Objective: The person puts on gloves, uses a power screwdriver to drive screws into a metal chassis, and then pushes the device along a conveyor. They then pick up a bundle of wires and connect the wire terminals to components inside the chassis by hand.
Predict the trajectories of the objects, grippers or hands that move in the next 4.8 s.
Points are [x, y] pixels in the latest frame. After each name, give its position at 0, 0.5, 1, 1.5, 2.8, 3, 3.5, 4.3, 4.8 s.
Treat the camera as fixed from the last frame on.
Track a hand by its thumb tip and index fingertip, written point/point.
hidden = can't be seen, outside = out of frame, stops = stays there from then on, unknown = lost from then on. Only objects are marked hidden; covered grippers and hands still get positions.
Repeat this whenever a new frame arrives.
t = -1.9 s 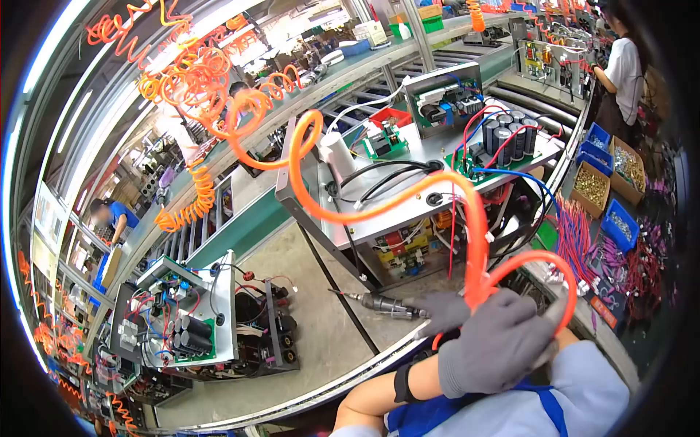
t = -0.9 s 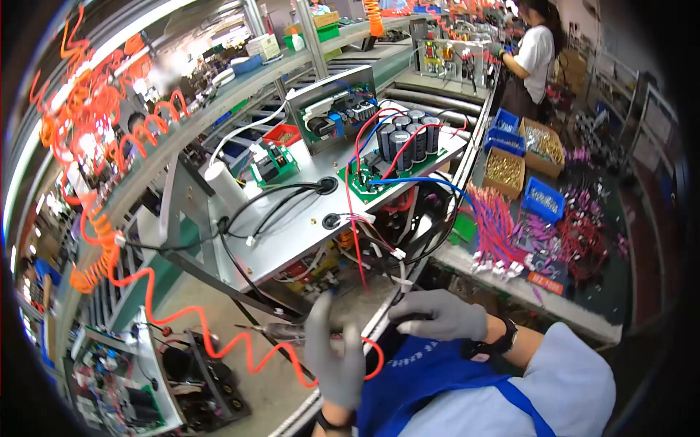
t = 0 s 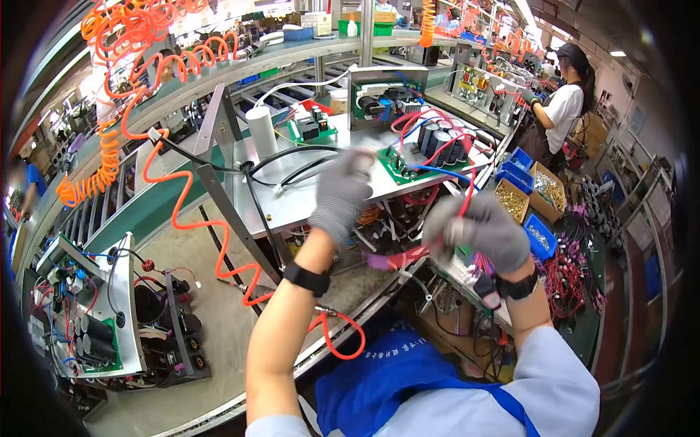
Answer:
long red wire: [468, 197] [396, 89] [378, 97] [371, 209] [370, 246] stops
long blue wire: [448, 173] [448, 173] [448, 173] [448, 173] [437, 155] [431, 140] [386, 134] [367, 151] [353, 230]
left hand: [358, 166]/[358, 157] [328, 151]/[329, 144] [381, 239]/[368, 222] [375, 276]/[366, 289] [384, 214]/[358, 180] [384, 190]/[373, 157] [337, 156]/[338, 156] [371, 215]/[383, 214] [356, 264]/[360, 269]
right hand: [450, 230]/[434, 236] [376, 117]/[373, 126] [360, 128]/[369, 125] [372, 189]/[372, 181] [446, 167]/[434, 169] [439, 137]/[430, 138] [372, 161]/[370, 164] [363, 180]/[367, 169] [399, 216]/[396, 197]

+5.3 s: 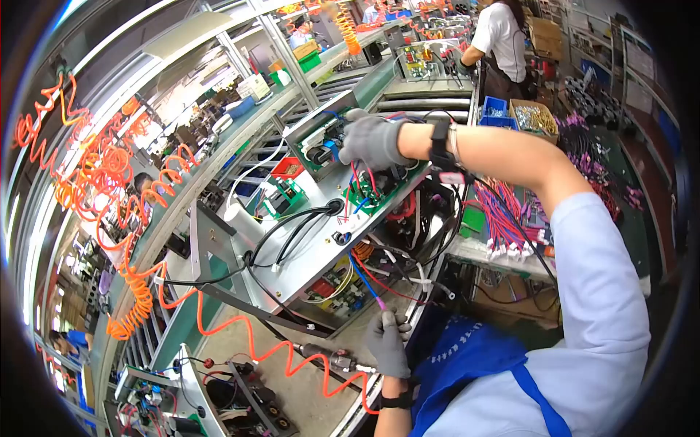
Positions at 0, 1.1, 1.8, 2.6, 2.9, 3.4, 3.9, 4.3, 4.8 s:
long blue wire: [363, 275] [353, 213] stops
red and blue wire harness with white connector: hidden hidden hidden [601, 184] [521, 266] [454, 303] [457, 296] [454, 298] [469, 288]
thick red wire: [370, 175] [413, 255] [400, 263] [416, 230] stops
thick blue wire: hidden [400, 228] [400, 252] [415, 207] stops
red wire with pink sleeve: hidden [457, 317] [406, 279] [432, 242] stops
left hand: [389, 313]/[397, 312] [415, 276]/[436, 275] [431, 332]/[440, 341] [507, 289]/[502, 280] [511, 297]/[513, 280] [448, 302]/[439, 282] [445, 300]/[434, 276] [439, 290]/[442, 291] [456, 293]/[461, 299]
right hand: [366, 164]/[356, 160] [486, 345]/[487, 339] [543, 236]/[545, 225] [577, 217]/[582, 204] [496, 322]/[500, 304] [472, 306]/[469, 307] [467, 303]/[468, 293] [468, 306]/[466, 294] [481, 284]/[477, 274]

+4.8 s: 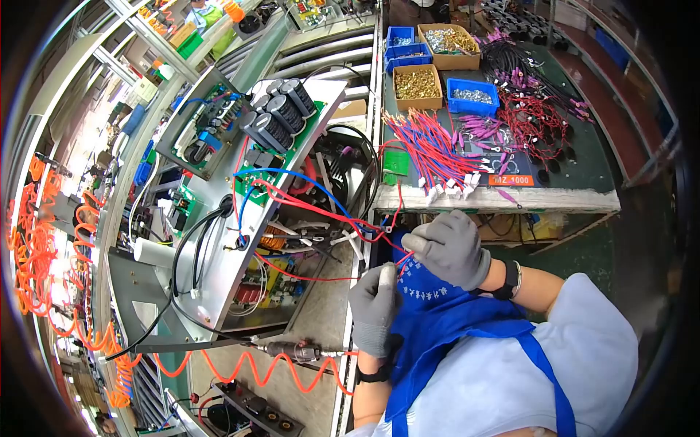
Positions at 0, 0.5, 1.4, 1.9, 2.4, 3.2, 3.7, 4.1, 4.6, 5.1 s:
red and blue wire harness with white connector: [404, 259] [405, 275] [405, 281] [408, 288] [440, 283] [402, 284] [399, 288] [414, 301] [420, 285] [410, 272]
thick red wire: [317, 210] [317, 210] [317, 210] [322, 214] [306, 241] [351, 190] [336, 197] [351, 242] [292, 256] [298, 263]
left hand: [389, 268]/[398, 271] [387, 275]/[383, 257] [303, 227]/[310, 216] [379, 250]/[384, 251] [333, 301]/[332, 299] [281, 190]/[266, 172] [262, 187]/[248, 169] [305, 211]/[298, 181] [414, 286]/[411, 278] [405, 266]/[405, 263]
right hand: [416, 250]/[408, 243] [403, 288]/[399, 270] [407, 288]/[399, 280] [396, 295]/[389, 287] [446, 285]/[440, 280] [410, 281]/[399, 275] [409, 288]/[397, 284] [422, 303]/[416, 298] [429, 286]/[429, 281] [427, 285]/[434, 274]

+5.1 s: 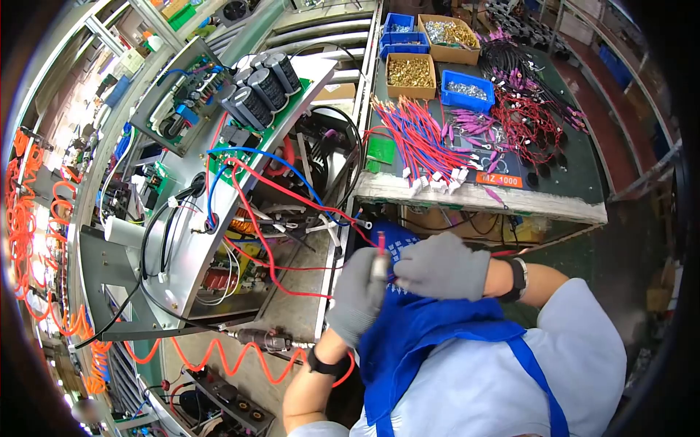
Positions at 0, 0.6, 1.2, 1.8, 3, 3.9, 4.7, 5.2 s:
red and blue wire harness with white connector: [388, 268] [389, 275] [399, 277] [402, 281] [380, 280] [373, 290] [377, 305] [341, 325]
thick red wire: [269, 251] [271, 255] [270, 259] [268, 260] [249, 261] [241, 262] [249, 267] [247, 260]
left hand: [383, 261]/[384, 257] [383, 280]/[388, 274] [398, 287]/[402, 290] [400, 282]/[405, 279] [379, 288]/[375, 289] [375, 296]/[370, 292] [375, 312]/[374, 313] [332, 303]/[344, 303]
right hand: [405, 283]/[414, 272] [404, 292]/[405, 283] [420, 282]/[416, 273] [417, 273]/[416, 264] [389, 283]/[384, 265] [384, 290]/[372, 281] [384, 297]/[384, 299] [362, 313]/[356, 302]

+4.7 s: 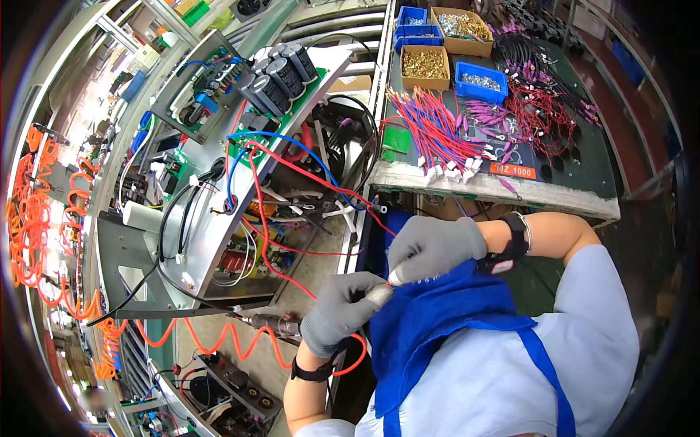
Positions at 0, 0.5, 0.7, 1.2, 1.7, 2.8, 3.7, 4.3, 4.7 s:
red and blue wire harness with white connector: [389, 286] [354, 308] [370, 311] [374, 298] [347, 247] [409, 280] [353, 321] [379, 249] [363, 300]
thick red wire: [266, 246] [264, 238] [258, 236] [262, 228] [254, 222] [269, 234] [270, 238] [260, 240] [258, 238]
thick blue wire: [303, 146] [303, 146] [303, 146] [303, 146] [303, 146] [289, 191] [285, 198] [290, 206] [294, 193]
red wire with pink sleeve: [326, 185] [326, 185] [326, 185] [326, 185] [283, 183] [301, 191] stops
left hand: [387, 293]/[387, 295] [346, 281]/[357, 282] [326, 274]/[339, 279] [345, 190]/[332, 181] [313, 218]/[318, 224] [380, 221]/[385, 226] [372, 242]/[370, 238] [375, 248]/[376, 243] [382, 250]/[385, 252]
right hand: [397, 278]/[397, 280] [375, 300]/[370, 288] [383, 299]/[377, 290] [414, 282]/[399, 278] [348, 213]/[334, 212] [419, 251]/[418, 241] [411, 249]/[406, 242] [404, 247]/[399, 236] [404, 236]/[393, 231]

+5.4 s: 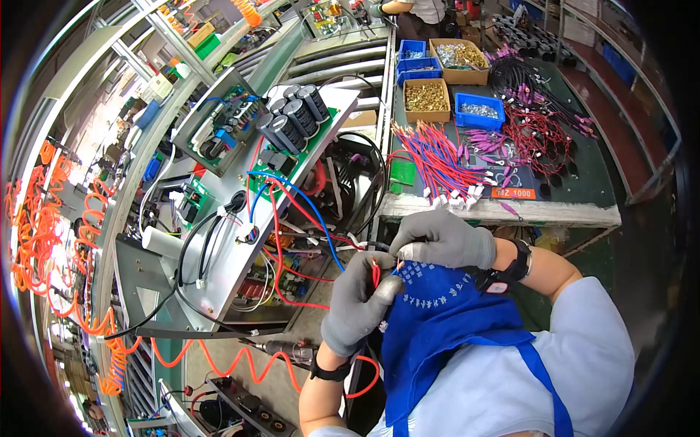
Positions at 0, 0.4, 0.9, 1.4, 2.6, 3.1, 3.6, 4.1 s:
red and blue wire harness with white connector: [384, 311] [383, 315] [378, 334] [385, 326] [392, 333] [384, 333] [386, 286] [460, 295]
thick red wire: [279, 262] [275, 260] [272, 263] [272, 262] [272, 263] [268, 256] [256, 256] [290, 253]
thick blue wire: [320, 221] [317, 221] [313, 217] [313, 218] [313, 214] [315, 213] [307, 212] [331, 197]
red wire with pink sleeve: [314, 222] [314, 222] [314, 222] [314, 222] [314, 222] [314, 222] [323, 221] [338, 214]
left hand: [399, 280]/[390, 264] [394, 269]/[383, 253] [395, 270]/[395, 273] [400, 267]/[398, 269] [389, 259]/[392, 269] [347, 267]/[356, 268] [333, 287]/[334, 276] [436, 255]/[441, 242]
right hand: [404, 256]/[395, 252] [408, 265]/[399, 265] [414, 270]/[395, 249] [412, 257]/[395, 244] [404, 253]/[392, 241] [389, 294]/[368, 286] [356, 253]/[343, 249] [459, 275]/[447, 266]

